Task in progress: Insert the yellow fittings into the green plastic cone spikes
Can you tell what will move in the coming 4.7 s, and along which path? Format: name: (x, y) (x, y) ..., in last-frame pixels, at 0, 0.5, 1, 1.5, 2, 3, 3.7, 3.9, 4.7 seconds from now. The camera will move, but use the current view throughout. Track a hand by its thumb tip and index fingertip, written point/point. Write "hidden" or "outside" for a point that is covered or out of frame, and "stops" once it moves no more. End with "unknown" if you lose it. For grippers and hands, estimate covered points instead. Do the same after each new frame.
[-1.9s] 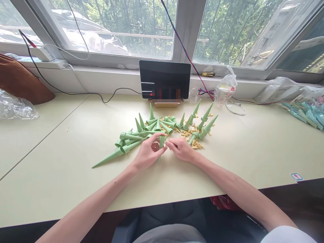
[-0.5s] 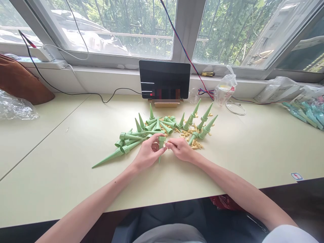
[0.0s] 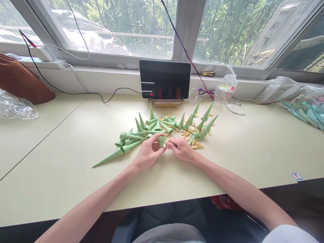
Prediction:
left hand: (168, 147)/(167, 137) (168, 147)/(167, 137) (168, 147)/(167, 138) (168, 147)/(167, 137) (168, 146)/(166, 137) (166, 151)/(169, 136) (166, 154)/(170, 138) (167, 153)/(170, 138) (169, 153)/(171, 140)

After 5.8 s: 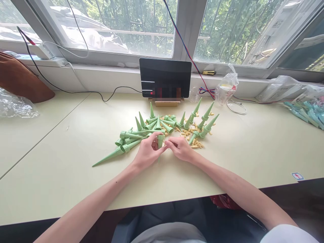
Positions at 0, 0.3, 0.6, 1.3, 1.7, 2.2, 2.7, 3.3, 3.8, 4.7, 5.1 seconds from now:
green plastic cone spike: (160, 143) (160, 144) (160, 144) (160, 142) (162, 142) (164, 143) (166, 140) (169, 144) (171, 138) (183, 124) (197, 105)
left hand: (168, 145)/(164, 136) (168, 146)/(165, 137) (167, 147)/(165, 137) (167, 145)/(164, 133) (166, 145)/(164, 132) (166, 147)/(167, 134) (165, 144)/(166, 138) (164, 141)/(163, 143) (159, 137)/(161, 137) (161, 140)/(160, 150) (162, 143)/(161, 152)
right hand: (166, 142)/(171, 150) (166, 142)/(174, 150) (166, 142)/(175, 149) (165, 141)/(172, 150) (167, 139)/(167, 137) (166, 141)/(165, 138) (171, 134)/(169, 134) (163, 147)/(161, 143) (170, 138)/(168, 133) (180, 124)/(178, 123) (196, 103)/(195, 100)

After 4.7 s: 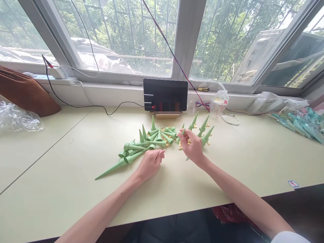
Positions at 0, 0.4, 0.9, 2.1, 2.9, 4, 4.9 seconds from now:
green plastic cone spike: (183, 134) (195, 117) (193, 119) stops
left hand: (163, 151)/(162, 161) (164, 154)/(163, 162) (167, 156)/(164, 164) (167, 158)/(165, 167) (167, 158)/(163, 167) (167, 160)/(162, 169) (166, 160)/(161, 169)
right hand: (181, 134)/(179, 133) (194, 115)/(194, 113) (191, 119)/(190, 116) (190, 123)/(188, 122) (175, 141)/(175, 146) (178, 151)/(180, 153) (177, 153)/(176, 155)

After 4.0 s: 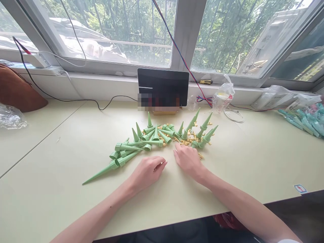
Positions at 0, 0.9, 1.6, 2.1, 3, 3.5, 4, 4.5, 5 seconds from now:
green plastic cone spike: (194, 144) (191, 147) (189, 146) (182, 147) (179, 148) (173, 149) (167, 151) (166, 151) (161, 145)
left hand: (164, 162)/(158, 171) (163, 161)/(157, 171) (164, 162)/(159, 171) (161, 162)/(157, 172) (160, 160)/(155, 168) (159, 153)/(157, 159) (157, 151)/(158, 148) (163, 158)/(164, 148) (163, 153)/(164, 147)
right hand: (177, 151)/(178, 153) (175, 153)/(174, 155) (180, 155)/(174, 154) (170, 155)/(169, 160) (166, 155)/(164, 159) (167, 155)/(162, 151) (167, 151)/(166, 151) (168, 150)/(166, 147) (171, 145)/(170, 142)

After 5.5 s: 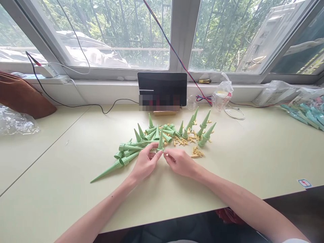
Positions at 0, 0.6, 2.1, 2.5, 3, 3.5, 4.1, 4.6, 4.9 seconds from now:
green plastic cone spike: (160, 143) (162, 145) (168, 153) (166, 151) (164, 149) (163, 149) stops
left hand: (164, 151)/(163, 146) (165, 152)/(164, 148) (172, 162)/(170, 161) (170, 159)/(167, 159) (168, 158)/(165, 157) stops
right hand: (167, 156)/(166, 161) (171, 150)/(169, 153) (172, 150)/(174, 152) (172, 149)/(174, 152) (169, 149)/(173, 152) (169, 150)/(170, 151) (169, 152)/(167, 153) stops

